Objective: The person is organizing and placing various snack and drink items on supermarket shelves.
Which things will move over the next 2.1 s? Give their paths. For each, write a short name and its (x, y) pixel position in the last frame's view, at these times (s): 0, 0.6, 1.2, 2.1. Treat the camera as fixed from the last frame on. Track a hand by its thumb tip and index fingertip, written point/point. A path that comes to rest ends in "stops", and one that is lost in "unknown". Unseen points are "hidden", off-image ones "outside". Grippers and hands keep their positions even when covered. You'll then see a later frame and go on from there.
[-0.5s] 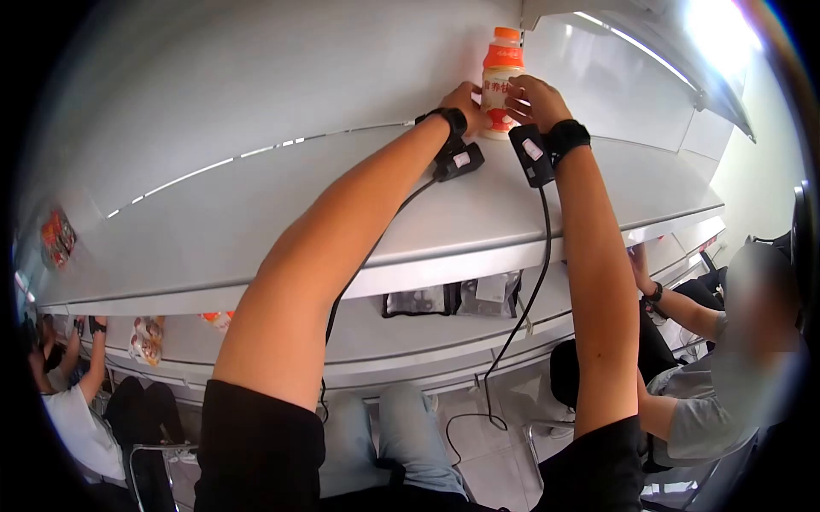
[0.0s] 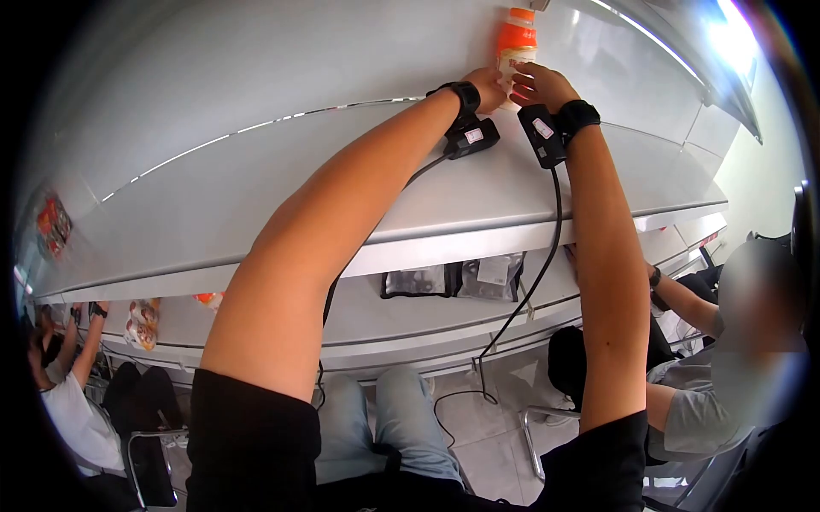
cream drink bottle with orange cap: (515, 59) (509, 60) (433, 87) (489, 61)
left hand: (504, 97)/(504, 84) (279, 346)/(322, 314) (225, 324)/(202, 305) (237, 332)/(212, 316)
right hand: (515, 82)/(508, 67) (525, 46)/(513, 44) (482, 50)/(457, 18) (470, 29)/(483, 18)

